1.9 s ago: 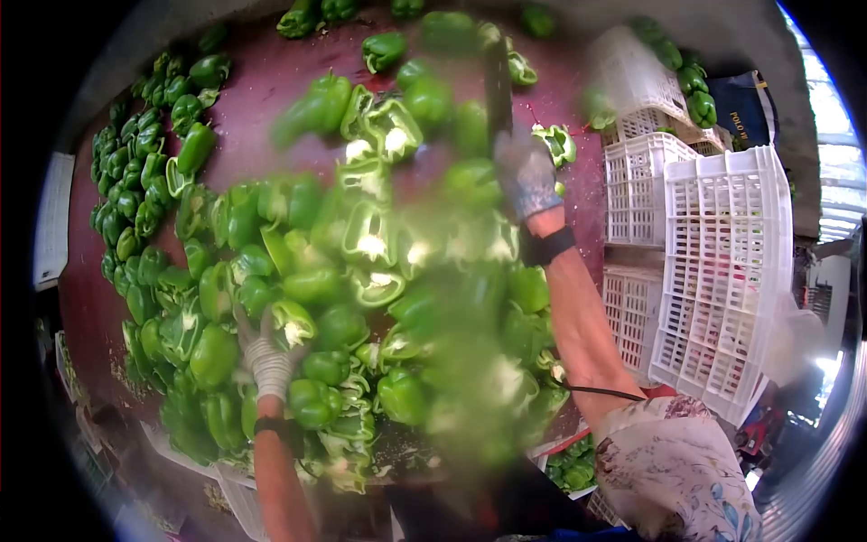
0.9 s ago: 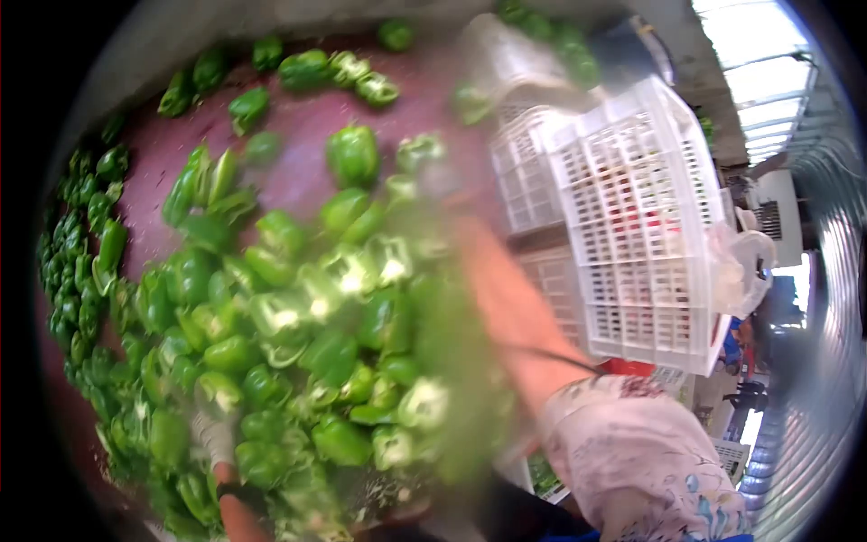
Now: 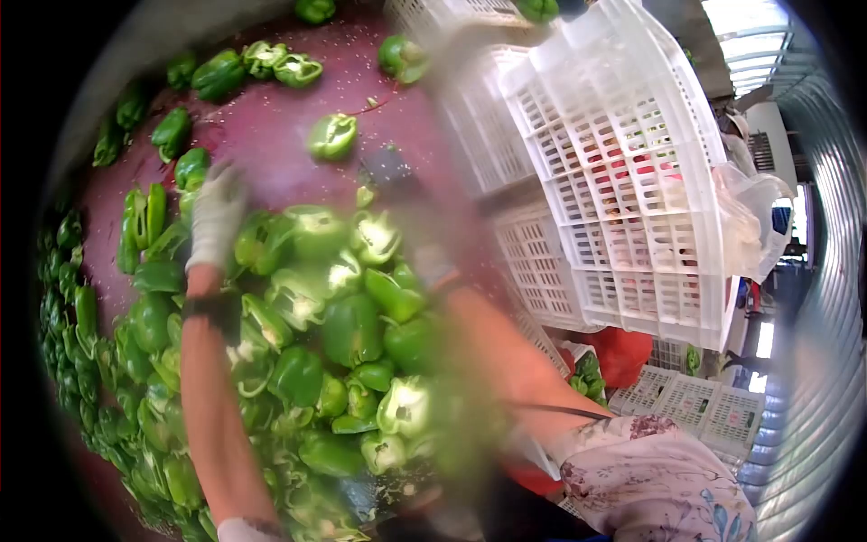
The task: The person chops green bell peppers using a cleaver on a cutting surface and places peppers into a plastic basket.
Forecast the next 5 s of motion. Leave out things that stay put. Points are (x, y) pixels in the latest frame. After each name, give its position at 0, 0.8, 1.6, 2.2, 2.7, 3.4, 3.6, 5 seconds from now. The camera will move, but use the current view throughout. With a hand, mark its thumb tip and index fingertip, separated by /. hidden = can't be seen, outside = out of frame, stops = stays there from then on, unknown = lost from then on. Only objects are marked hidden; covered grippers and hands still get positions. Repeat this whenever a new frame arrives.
steel cleaver: (389, 173) (416, 174) (420, 149) stops
left hand: (243, 188)/(237, 168) (298, 173)/(285, 132) (825, 441)/(831, 409) unknown
right hand: (410, 229)/(411, 206) (414, 219)/(416, 193) (524, 410)/(520, 384) (531, 481)/(521, 468) outside outside outside/(676, 541) (617, 444)/(616, 431)

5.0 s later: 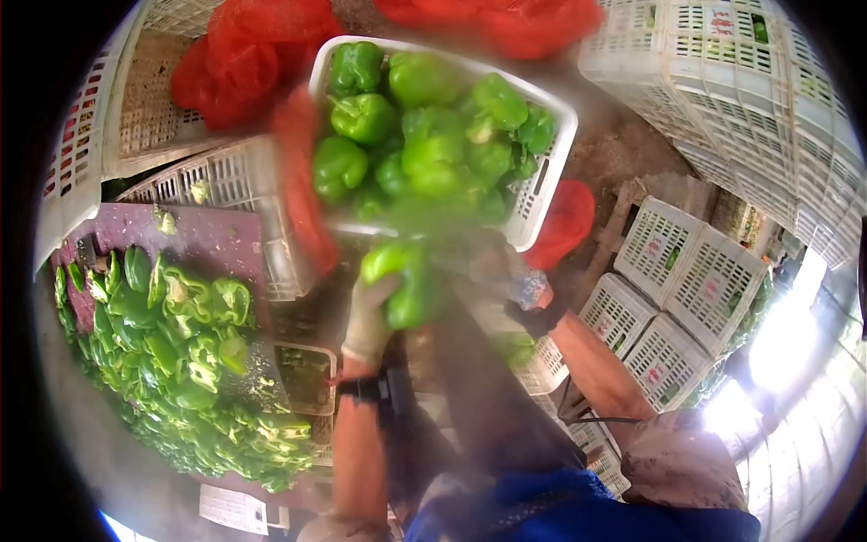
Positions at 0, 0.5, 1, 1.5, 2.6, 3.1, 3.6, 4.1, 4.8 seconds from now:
steel cleaver: (87, 252) (87, 252) hidden hidden hidden hidden hidden (313, 338) (308, 337)
green bell pepper: (402, 282) (361, 367) (369, 407) (303, 417) (265, 425) (290, 395) (276, 376) (298, 408) (295, 408)
green bell pepper: (436, 152) (433, 158) (385, 258) (244, 442) (244, 442) hidden hidden hidden hidden
left hand: (394, 275)/(403, 246) (351, 373)/(355, 346) (356, 425)/(348, 406) (302, 429)/(292, 421) (268, 432)/(263, 441) (297, 410)/(287, 420) (284, 397)/(287, 406) (294, 425)/(290, 425) (296, 431)/(292, 428)
right hand: (440, 251)/(437, 216) (426, 183)/(444, 162) (365, 292)/(370, 270) (267, 365)/(266, 347) (216, 374)/(209, 362) (241, 312)/(236, 306) (246, 307)/(242, 304) (302, 449)/(294, 450) (301, 438)/(301, 434)

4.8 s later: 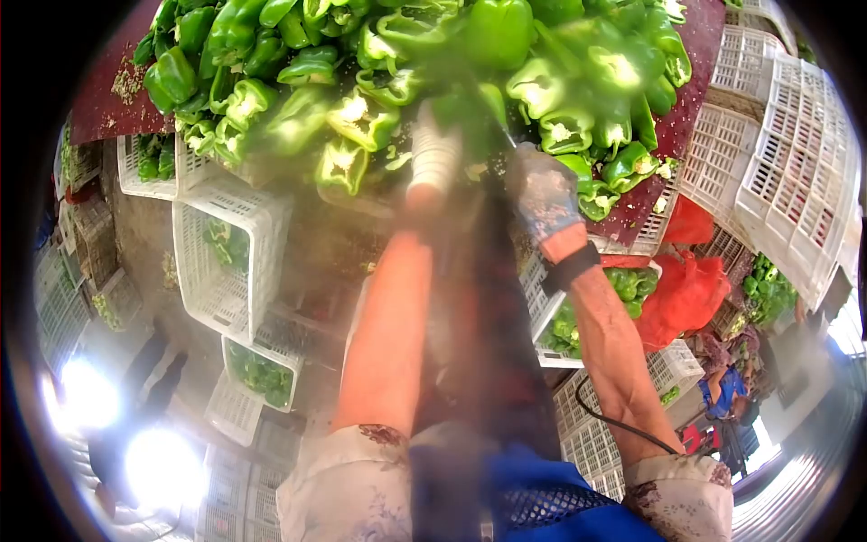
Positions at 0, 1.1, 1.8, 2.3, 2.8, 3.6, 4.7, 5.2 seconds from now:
steel cleaver: (507, 135) (522, 173) hidden hidden (658, 198) hidden (559, 31) (650, 106)
green bell pepper: (467, 115) (495, 117) hidden hidden hidden hidden hidden hidden
left hand: (468, 123)/(432, 96) (347, 176)/(327, 182) (421, 211)/(418, 206) (412, 367)/(411, 360) (409, 190)/(409, 190) (539, 45)/(528, 10) (518, 12)/outside (575, 29)/outside
right hand: (509, 159)/(519, 164) (531, 203)/(526, 182) (605, 234)/(604, 216) (620, 314)/(615, 283) (628, 242)/(629, 234) (516, 111)/(527, 106) (528, 52)/(547, 51) (638, 180)/(647, 176)

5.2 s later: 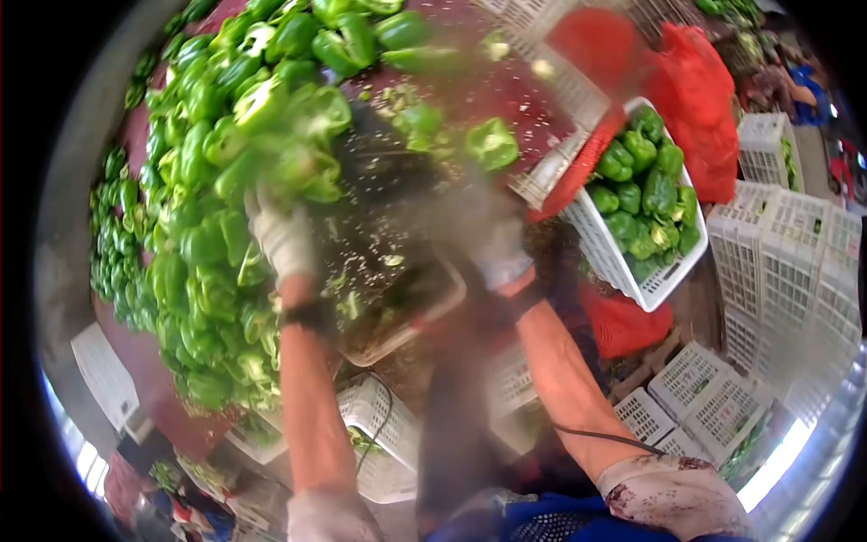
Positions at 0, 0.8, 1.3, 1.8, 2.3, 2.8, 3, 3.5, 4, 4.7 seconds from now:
steel cleaver: (386, 152) (482, 79) (505, 93) (489, 104) (473, 115) (414, 206) (407, 269) (410, 258) (369, 154) (357, 246)
green bell pepper: (615, 161) (615, 161) (613, 146) (626, 166) (375, 241) (354, 276) (360, 280) (367, 264) (371, 262) (386, 198)
green bell pepper: hidden (640, 140) (640, 140) (643, 152) (380, 156) (380, 156) (380, 156) (380, 156) (380, 156) (314, 213)
left hand: (298, 202)/(264, 174) (421, 114)/(401, 103) (613, 137)/(602, 144) (637, 158)/(613, 156) (398, 239)/(339, 251) (341, 282)/(322, 284) (350, 281)/(329, 281) (353, 277)/(331, 272) (335, 290)/(331, 293) (322, 270)/(291, 281)
right hand: (459, 198)/(461, 184) (497, 115)/(497, 111) (657, 143)/(663, 141) (661, 165)/(663, 148) (498, 163)/(502, 120) (472, 264)/(467, 253) (442, 298)/(432, 289) (440, 265)/(438, 264) (420, 225)/(420, 214) (384, 271)/(383, 258)

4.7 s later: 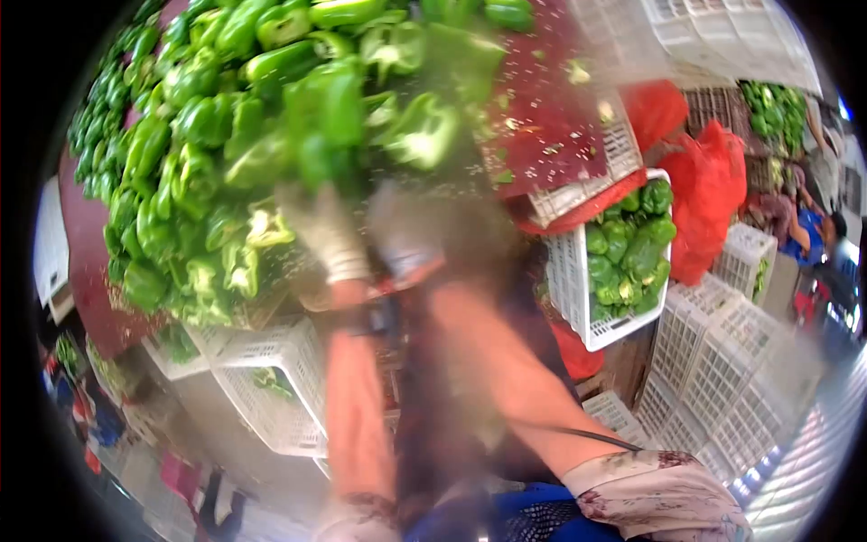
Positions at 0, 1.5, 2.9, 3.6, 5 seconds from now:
steel cleaver: (366, 169) (683, 246) hidden (618, 138) (567, 147)
green bell pepper: hidden (659, 165) (556, 91) hidden hidden
left hand: (328, 181)/(283, 182) (677, 181)/(641, 129) (554, 90)/(511, 61) (467, 82)/(419, 75) (535, 114)/(483, 100)
right hand: (387, 205)/(390, 192) (662, 281)/(663, 276) (586, 158)/(587, 154) (658, 189)/(657, 183) (572, 188)/(571, 180)

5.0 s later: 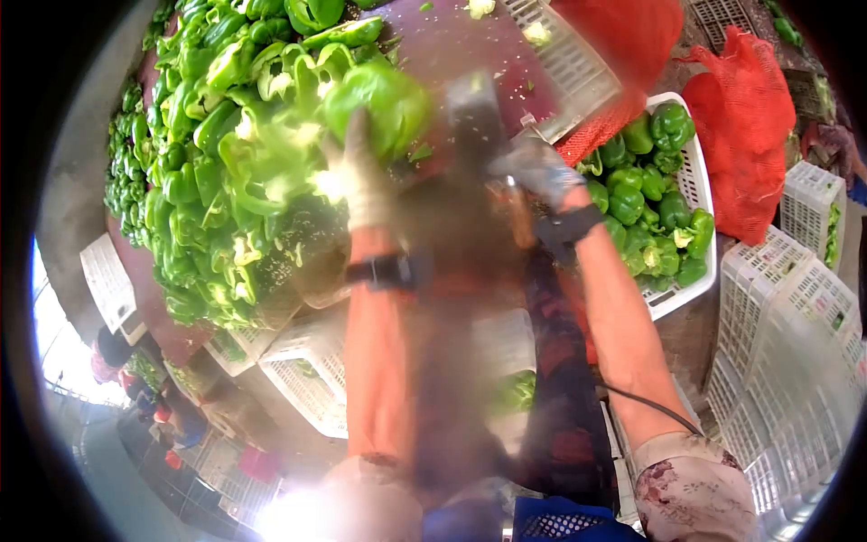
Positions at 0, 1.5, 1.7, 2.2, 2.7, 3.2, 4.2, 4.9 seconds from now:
steel cleaver: (474, 119) (438, 98) (472, 18) (419, 158) (411, 144) (401, 128) (500, 59) (500, 59)
green bell pepper: (377, 111) (393, 110) (382, 110) (311, 216) (210, 410) hidden hidden hidden
left hand: (361, 112)/(344, 113) (385, 124)/(374, 115) (380, 127)/(376, 118) (333, 230)/(296, 220) (237, 426)/(241, 417) (370, 266)/(384, 258) (623, 188)/(620, 161) (614, 160)/(616, 148)
right hand: (504, 163)/(504, 154) (452, 111)/(458, 102) (494, 95)/(505, 87) (440, 225)/(439, 200) (296, 385)/(292, 375) (386, 190)/(399, 171) (651, 178)/(658, 167) (671, 117)/(689, 102)

